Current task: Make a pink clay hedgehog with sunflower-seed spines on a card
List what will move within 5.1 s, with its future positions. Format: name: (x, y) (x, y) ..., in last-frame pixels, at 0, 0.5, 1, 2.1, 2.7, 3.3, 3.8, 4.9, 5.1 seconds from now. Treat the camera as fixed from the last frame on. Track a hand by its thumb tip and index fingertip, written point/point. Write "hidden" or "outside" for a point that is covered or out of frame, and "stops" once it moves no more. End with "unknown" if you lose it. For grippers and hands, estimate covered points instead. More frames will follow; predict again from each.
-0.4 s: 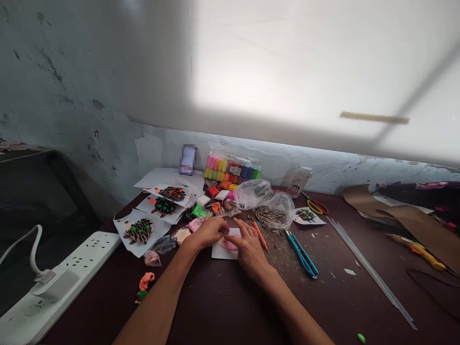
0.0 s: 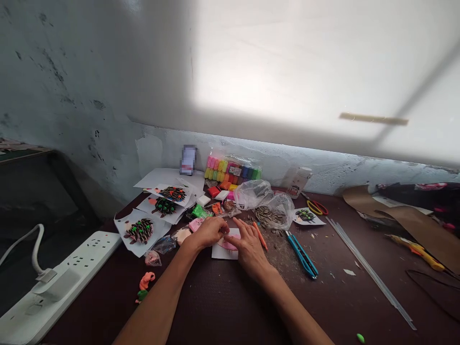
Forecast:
right hand: (234, 243)/(223, 238) (236, 243)/(225, 242) (235, 247)/(223, 244) (226, 234)/(229, 235) (233, 235)/(228, 235) (231, 240)/(225, 241) (231, 242)/(224, 241) (233, 240)/(225, 238) (235, 238)/(224, 235)

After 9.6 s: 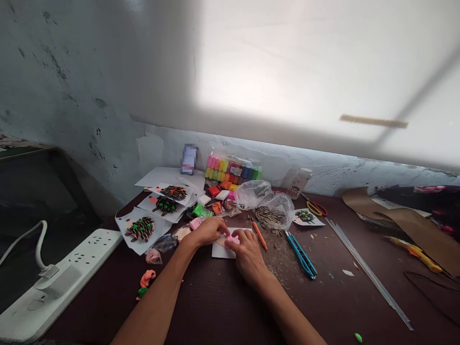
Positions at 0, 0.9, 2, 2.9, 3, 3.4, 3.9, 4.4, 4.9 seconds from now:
left hand: (218, 233)/(230, 236) (218, 230)/(229, 229) (219, 229)/(229, 229) (218, 229)/(229, 229) (219, 229)/(229, 229) (220, 230)/(229, 230) (218, 232)/(229, 230) (215, 232)/(222, 230) (221, 224)/(228, 224)
right hand: (230, 246)/(221, 244) (232, 244)/(221, 240) (232, 246)/(222, 243) (237, 244)/(225, 242) (236, 245)/(225, 244) (233, 246)/(223, 244) (242, 242)/(230, 241) (249, 238)/(241, 230) (250, 233)/(243, 226)

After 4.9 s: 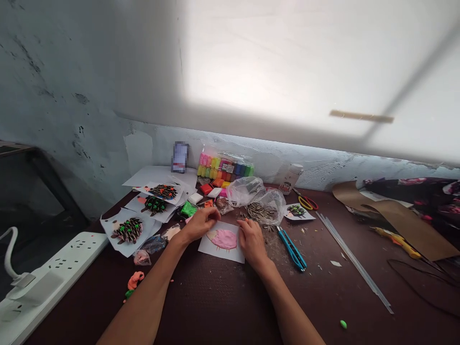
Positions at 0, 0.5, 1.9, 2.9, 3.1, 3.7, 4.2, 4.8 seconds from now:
right hand: (242, 230)/(235, 223) (242, 225)/(239, 218) (230, 233)/(222, 230) (237, 239)/(226, 230) (237, 238)/(228, 230) (236, 238)/(228, 230) (231, 236)/(225, 231) (243, 235)/(232, 228)

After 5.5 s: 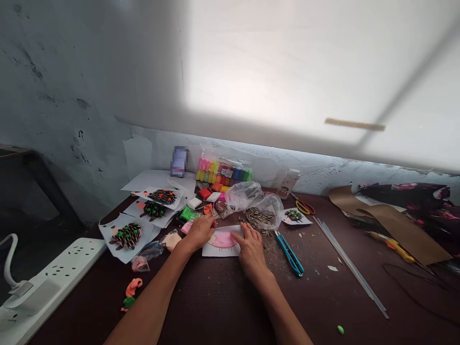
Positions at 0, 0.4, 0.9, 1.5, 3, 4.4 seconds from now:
left hand: (211, 227)/(214, 228) (211, 223)/(216, 226) (218, 225)/(220, 227) (219, 245)/(224, 224) (223, 252)/(226, 225) (221, 251)/(226, 226)
right hand: (240, 241)/(230, 233) (243, 240)/(233, 232) (240, 242)/(229, 232) (237, 242)/(227, 232) (241, 241)/(232, 235) (232, 248)/(223, 238)

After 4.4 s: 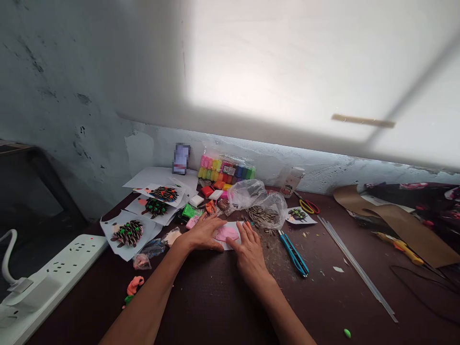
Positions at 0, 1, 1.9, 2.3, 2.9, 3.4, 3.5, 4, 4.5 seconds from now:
left hand: (223, 250)/(228, 224) (208, 243)/(225, 223) (209, 242)/(226, 220) (208, 238)/(225, 221) (209, 238)/(225, 222) (210, 237)/(225, 222) (210, 237)/(225, 222) (224, 251)/(229, 223) (219, 247)/(221, 247)
right hand: (235, 247)/(225, 237) (233, 241)/(223, 232) (227, 237)/(217, 231) (226, 241)/(215, 235) (234, 241)/(224, 232) stops

